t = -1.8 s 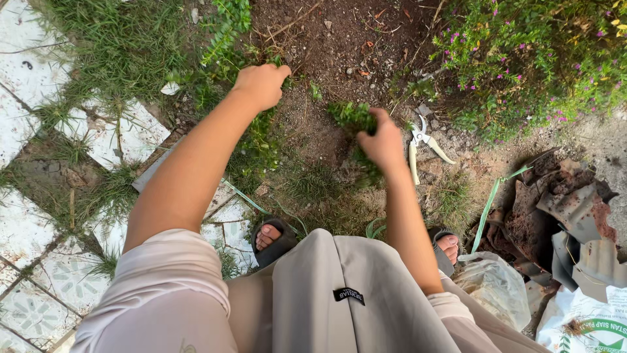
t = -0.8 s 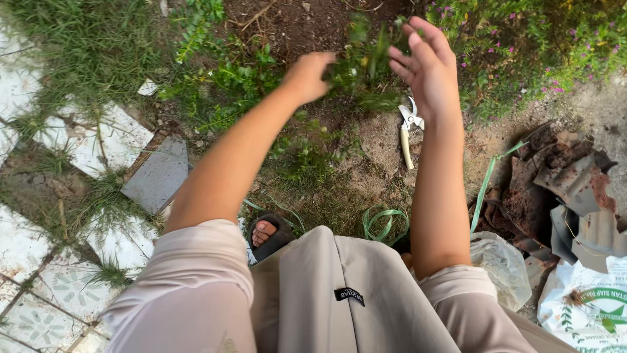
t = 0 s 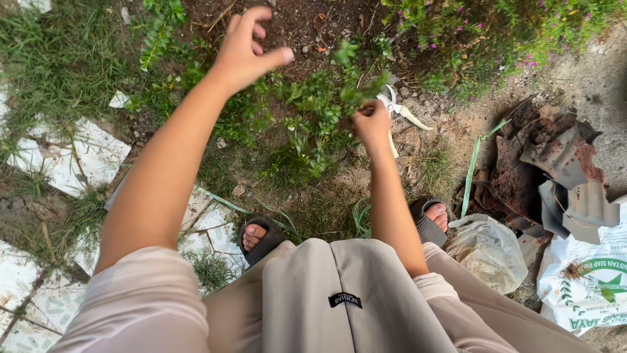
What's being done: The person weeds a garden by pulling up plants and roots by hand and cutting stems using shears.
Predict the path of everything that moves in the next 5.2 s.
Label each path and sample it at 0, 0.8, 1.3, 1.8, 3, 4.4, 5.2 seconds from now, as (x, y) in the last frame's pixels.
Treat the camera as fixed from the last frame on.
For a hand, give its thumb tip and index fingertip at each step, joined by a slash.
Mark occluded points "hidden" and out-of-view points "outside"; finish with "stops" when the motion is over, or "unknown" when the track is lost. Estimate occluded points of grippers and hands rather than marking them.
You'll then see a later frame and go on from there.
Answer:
leafy green branch: (338, 98) (350, 112) (347, 112) (353, 112) (340, 121) (336, 134) (351, 116)
left hand: (288, 56)/(268, 17) (297, 140)/(336, 109) (292, 130)/(315, 109) (287, 129)/(310, 107) (287, 132)/(307, 110) (286, 126)/(304, 111) (287, 128)/(296, 119)
right hand: (356, 114)/(360, 109) (348, 106)/(355, 96) (348, 111)/(352, 105) (345, 116)/(350, 111) (332, 104)/(338, 99) (346, 113)/(339, 103) (341, 111)/(334, 104)

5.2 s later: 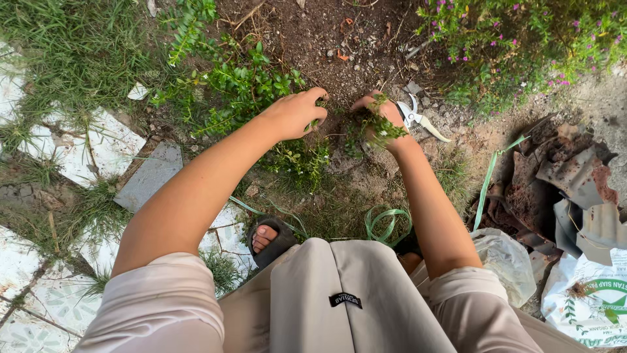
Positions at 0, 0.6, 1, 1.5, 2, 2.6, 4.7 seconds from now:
pruning shears with cream handles: (412, 118) (412, 118) (412, 118) (412, 118) (412, 118) (414, 120) (410, 102)
small green leafy sprig: (313, 116) (304, 88) (303, 92) (303, 98) (301, 158) hidden hidden
left hand: (307, 129)/(317, 121) (329, 111)/(331, 105) (328, 109)/(326, 111) (326, 119)/(324, 117) (304, 140)/(337, 125) (362, 108)/(358, 104) outside
right hand: (363, 116)/(356, 108) (355, 113)/(356, 105) (348, 113)/(358, 104) (352, 116)/(354, 106) (365, 115)/(363, 108) (399, 143)/(435, 122) (395, 112)/(421, 98)

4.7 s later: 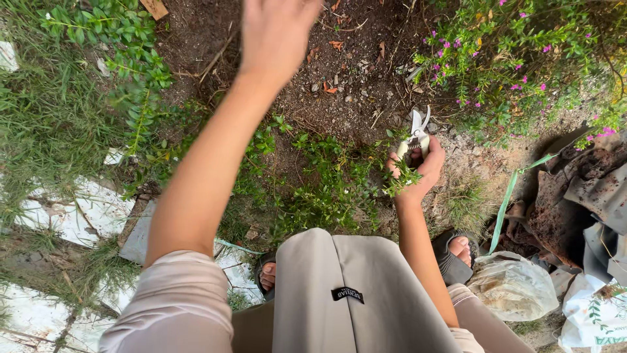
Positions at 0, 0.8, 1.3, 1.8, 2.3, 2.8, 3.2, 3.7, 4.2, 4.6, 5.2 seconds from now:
pruning shears with cream handles: (416, 139) (417, 139) (416, 139) (433, 154) (574, 124) outside hidden hidden hidden hidden hidden
leafy green branch: (377, 169) (383, 167) (388, 169) (392, 173) (406, 187) hidden hidden hidden hidden hidden hidden
short curved twig: (347, 28) (355, 34) (362, 39) hidden hidden hidden hidden hidden hidden hidden hidden
left hand: (301, 24)/(317, 14) (319, 50)/(327, 49) (362, 83)/(364, 76) (328, 75)/(327, 46) (490, 45)/outside outside unknown
right hand: (400, 152)/(430, 136) (394, 151)/(428, 137) (394, 152)/(427, 138) (413, 163)/(447, 144) (530, 131)/(578, 106) outside unknown

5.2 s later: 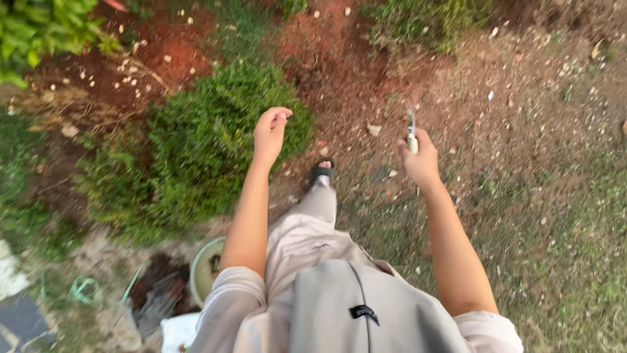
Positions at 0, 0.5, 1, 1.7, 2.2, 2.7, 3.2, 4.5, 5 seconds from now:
pruning shears with cream handles: (412, 140) (403, 85) (394, 55) (457, 48) (416, 57) (398, 73) (396, 76) (401, 76) (411, 65)
bunch of dry brown stems: hidden hidden hidden (408, 38) (408, 38) (409, 41) (398, 50) stops
left hand: (281, 114)/(286, 112) (289, 81)/(292, 80) (331, 75)/(333, 75) (422, 50)/(421, 49) (396, 60)/(392, 61) (396, 55)/(392, 53) (390, 64)/(385, 63) stops
right hand: (398, 141)/(406, 136) (393, 92)/(396, 85) (397, 63)/(393, 55) (450, 50)/(449, 50) (420, 61)/(419, 63) (403, 76)/(404, 80) (401, 80)/(401, 77) (406, 81)/(406, 76) (412, 70)/(408, 67)

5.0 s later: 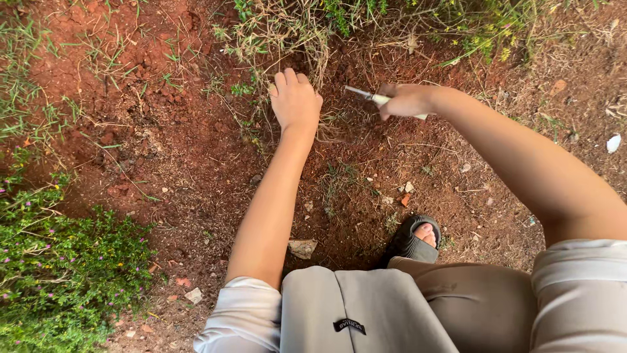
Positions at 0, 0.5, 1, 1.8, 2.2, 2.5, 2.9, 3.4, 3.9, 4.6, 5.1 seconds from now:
pruning shears with cream handles: (380, 100) (349, 75) (343, 66) (344, 91) (336, 88) (343, 112) (349, 109) (386, 95) (411, 83) (393, 75) (378, 81)
bunch of dry brown stems: (315, 83) (314, 82) (314, 83) (304, 100) (298, 102) (293, 112) (288, 137) (376, 154) (463, 172) hidden hidden
thin dry forked stalk: hidden hidden hidden hidden hidden hidden hidden hidden hidden (340, 81) (329, 85)
left hand: (315, 99)/(298, 87) (320, 97)/(307, 91) (314, 100)/(310, 94) (305, 116)/(301, 114) (298, 122)/(295, 118) (294, 130)/(287, 122) (290, 155)/(285, 145) (401, 182)/(379, 142) (518, 207)/(480, 149) (346, 94)/(332, 91) (332, 95)/(338, 103)
right hand: (383, 121)/(375, 103) (346, 91)/(354, 94) (334, 81)/(364, 80) (336, 110)/(350, 108) (323, 103)/(348, 112) (333, 123)/(354, 130) (341, 125)/(356, 123) (383, 111)/(403, 111) (422, 97)/(456, 98) (390, 97)/(414, 93) (372, 104)/(408, 96)

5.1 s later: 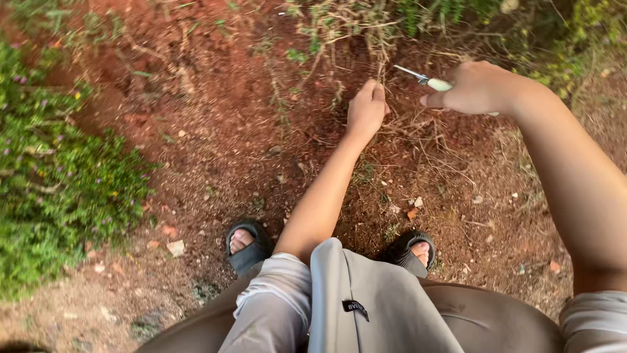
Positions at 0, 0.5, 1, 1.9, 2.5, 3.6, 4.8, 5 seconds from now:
pruning shears with cream handles: (435, 83) (381, 66) (218, 95) (267, 89) (415, 62) (510, 47) (611, 18) (505, 37)
thin dry forked stalk: (380, 76) (328, 87) (130, 151) (161, 125) (367, 119) hidden hidden hidden
left hand: (381, 87)/(383, 97) (317, 113)/(326, 116) (154, 182)/(162, 178) (182, 161)/(177, 158) (375, 145)/(377, 128) (433, 31)/(433, 55) (403, 54)/(402, 62) (405, 59)/(404, 67)
right hand: (423, 103)/(458, 107) (373, 90)/(414, 80) (220, 124)/(240, 105) (260, 116)/(279, 103) (393, 85)/(416, 84) (488, 66)/(489, 71) (582, 43)/(565, 52) (491, 61)/(506, 74)

